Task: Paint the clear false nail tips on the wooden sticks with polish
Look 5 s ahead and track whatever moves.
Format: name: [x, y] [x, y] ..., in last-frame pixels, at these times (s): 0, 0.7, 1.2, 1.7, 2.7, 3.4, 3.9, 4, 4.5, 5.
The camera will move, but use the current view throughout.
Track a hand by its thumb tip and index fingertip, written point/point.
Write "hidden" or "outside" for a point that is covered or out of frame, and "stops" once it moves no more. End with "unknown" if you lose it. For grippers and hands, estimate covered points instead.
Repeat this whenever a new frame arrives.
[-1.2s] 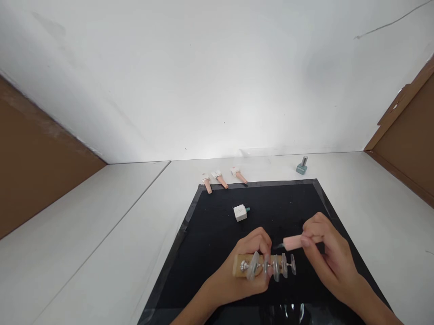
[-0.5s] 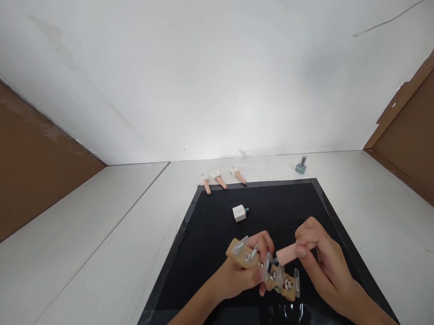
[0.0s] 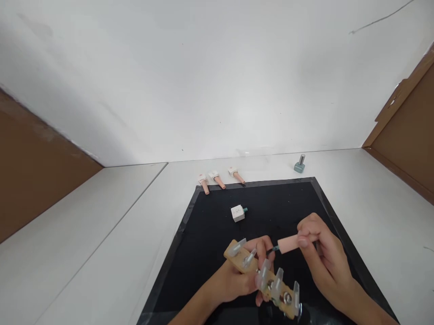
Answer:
wooden stand with clear nail tips: [262, 279] [263, 271] [264, 268] [264, 269] [265, 270] [262, 270] [261, 269] [261, 272] [261, 275] [261, 279]
pink polish brush cap: [294, 242] [293, 266] [291, 257] [296, 253] [297, 250] [293, 266] [296, 253] [289, 261] [297, 254] [296, 247]
left hand: [261, 278]/[260, 272] [273, 277]/[258, 272] [269, 277]/[261, 270] [268, 277]/[263, 269] [267, 279]/[263, 269] [274, 277]/[255, 272] [274, 274]/[256, 269] [272, 279]/[255, 272] [273, 279]/[254, 274] [263, 281]/[254, 271]
right hand: [300, 235]/[300, 251] [299, 244]/[305, 265] [296, 239]/[304, 262] [298, 240]/[306, 264] [298, 239]/[304, 262] [297, 247]/[305, 266] [300, 243]/[304, 263] [297, 241]/[302, 262] [300, 240]/[304, 259] [304, 237]/[301, 254]

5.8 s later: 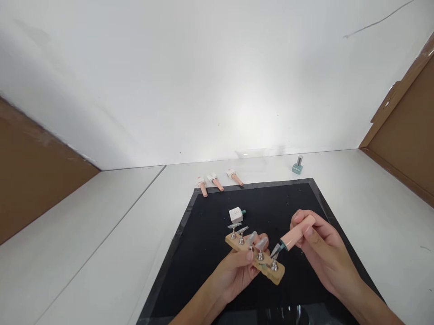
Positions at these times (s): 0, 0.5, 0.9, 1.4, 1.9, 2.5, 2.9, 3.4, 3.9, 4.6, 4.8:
wooden stand with clear nail tips: [254, 256] [256, 262] [256, 269] [257, 270] [258, 271] [256, 271] [257, 273] [259, 272] [264, 271] [257, 274] [256, 272]
pink polish brush cap: [296, 234] [298, 225] [299, 239] [296, 249] [299, 250] [298, 254] [297, 250] [298, 256] [297, 256] [298, 251] [296, 252]
left hand: [256, 257]/[255, 249] [266, 276]/[266, 258] [275, 282]/[272, 273] [280, 288]/[277, 283] [279, 286]/[272, 286] [276, 284]/[269, 286] [281, 286]/[271, 290] [285, 281]/[272, 287] [278, 281]/[275, 286] [278, 284]/[270, 287] [279, 285]/[268, 287]
right hand: [305, 223]/[295, 227] [309, 216]/[304, 227] [306, 227]/[308, 244] [295, 240]/[296, 256] [298, 245]/[298, 260] [298, 254]/[295, 265] [292, 243]/[295, 257] [282, 249]/[301, 262] [279, 254]/[304, 275] [298, 233]/[293, 250] [298, 238]/[292, 253]

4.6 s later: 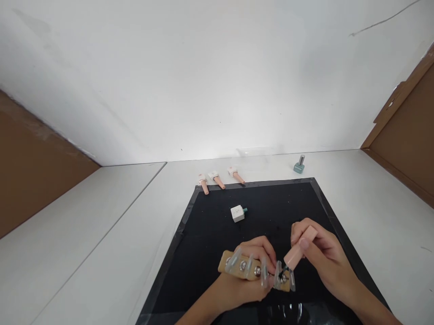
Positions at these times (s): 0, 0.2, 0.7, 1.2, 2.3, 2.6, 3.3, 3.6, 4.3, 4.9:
pink polish brush cap: [299, 250] [297, 251] [297, 252] [304, 250] [299, 255] [303, 245] [301, 253] [302, 260] [299, 258] [300, 256]
right hand: [300, 233]/[294, 250] [299, 238]/[293, 252] [300, 248]/[302, 264] [306, 239]/[298, 249] [303, 252]/[296, 260] [307, 240]/[301, 252] [295, 248]/[301, 261] [300, 252]/[306, 270] [295, 251]/[306, 270] [293, 247]/[303, 264]

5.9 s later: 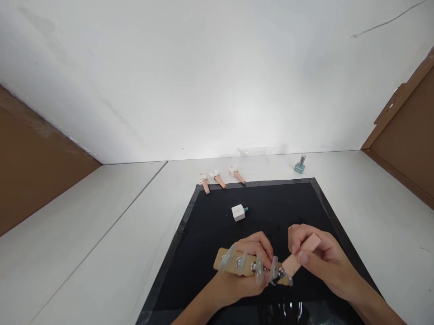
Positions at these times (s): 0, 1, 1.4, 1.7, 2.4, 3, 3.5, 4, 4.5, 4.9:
pink polish brush cap: [299, 256] [308, 250] [300, 255] [298, 262] [300, 268] [298, 268] [299, 269] [305, 263] [308, 266] [312, 258]
left hand: [278, 275]/[267, 280] [278, 278]/[265, 282] [276, 281]/[264, 280] [277, 283]/[263, 279] [270, 277]/[265, 274] [272, 276]/[263, 276] [272, 277]/[264, 275] [269, 290]/[260, 282] [274, 294]/[257, 287] [281, 290]/[265, 289]
right hand: [297, 252]/[295, 262] [309, 247]/[300, 254] [304, 261]/[292, 265] [306, 269]/[292, 266] [304, 274]/[296, 279] [304, 274]/[297, 283] [303, 277]/[295, 284] [304, 270]/[297, 279] [310, 271]/[302, 277] [310, 260]/[309, 277]

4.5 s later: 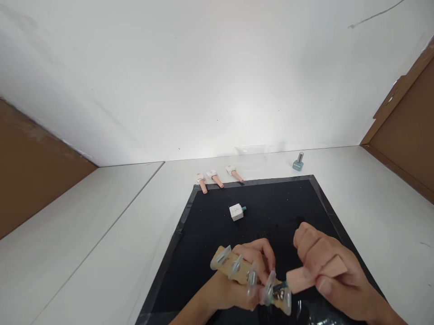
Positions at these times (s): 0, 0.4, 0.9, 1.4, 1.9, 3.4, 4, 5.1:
wooden stand with clear nail tips: [252, 278] [255, 280] [259, 282] [260, 284] [260, 283] [286, 216] [281, 244] [278, 236]
pink polish brush cap: [313, 274] [316, 265] [314, 276] [311, 281] [310, 281] [329, 198] [305, 218] [302, 227]
white square polish bottle: [237, 212] [237, 212] [237, 212] [237, 212] [237, 212] [234, 217] [230, 218] [244, 234]
left hand: [275, 304]/[256, 295] [282, 298]/[266, 297] [283, 295]/[276, 297] [283, 300]/[277, 298] [280, 295]/[278, 297] [239, 224]/[228, 205] [236, 221]/[234, 215] [252, 239]/[251, 223]
right hand: [316, 281]/[307, 287] [315, 269]/[314, 287] [305, 273]/[313, 295] [304, 279]/[315, 297] [305, 277]/[314, 296] [312, 216]/[320, 204] [300, 243]/[306, 231] [300, 226]/[293, 224]

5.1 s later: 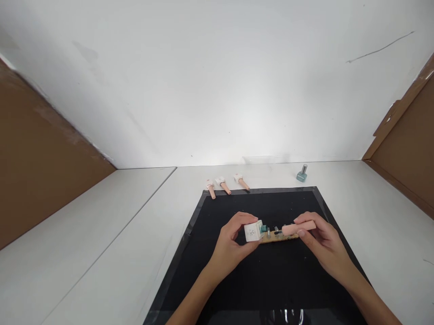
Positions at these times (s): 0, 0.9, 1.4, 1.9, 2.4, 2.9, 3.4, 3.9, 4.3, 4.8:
pink polish brush cap: [297, 228] [280, 240] [292, 236] [296, 240] [288, 249] [290, 246] [297, 237] [289, 245] [297, 241] [288, 245]
white square polish bottle: [253, 232] [254, 240] stops
left hand: [259, 236]/[259, 224] [265, 251]/[261, 241] [266, 253]/[266, 234] [261, 255]/[265, 237] [263, 254]/[264, 241] [259, 257]/[263, 238] [258, 256]/[263, 235] [259, 260]/[264, 236] stops
right hand: [295, 227]/[291, 226] [288, 239]/[268, 242] [297, 238]/[288, 237] [306, 243]/[290, 245] [296, 249]/[281, 252] [298, 243]/[286, 254] [304, 236]/[294, 240] [296, 245]/[282, 247] [305, 241]/[294, 244] [297, 246]/[283, 247]

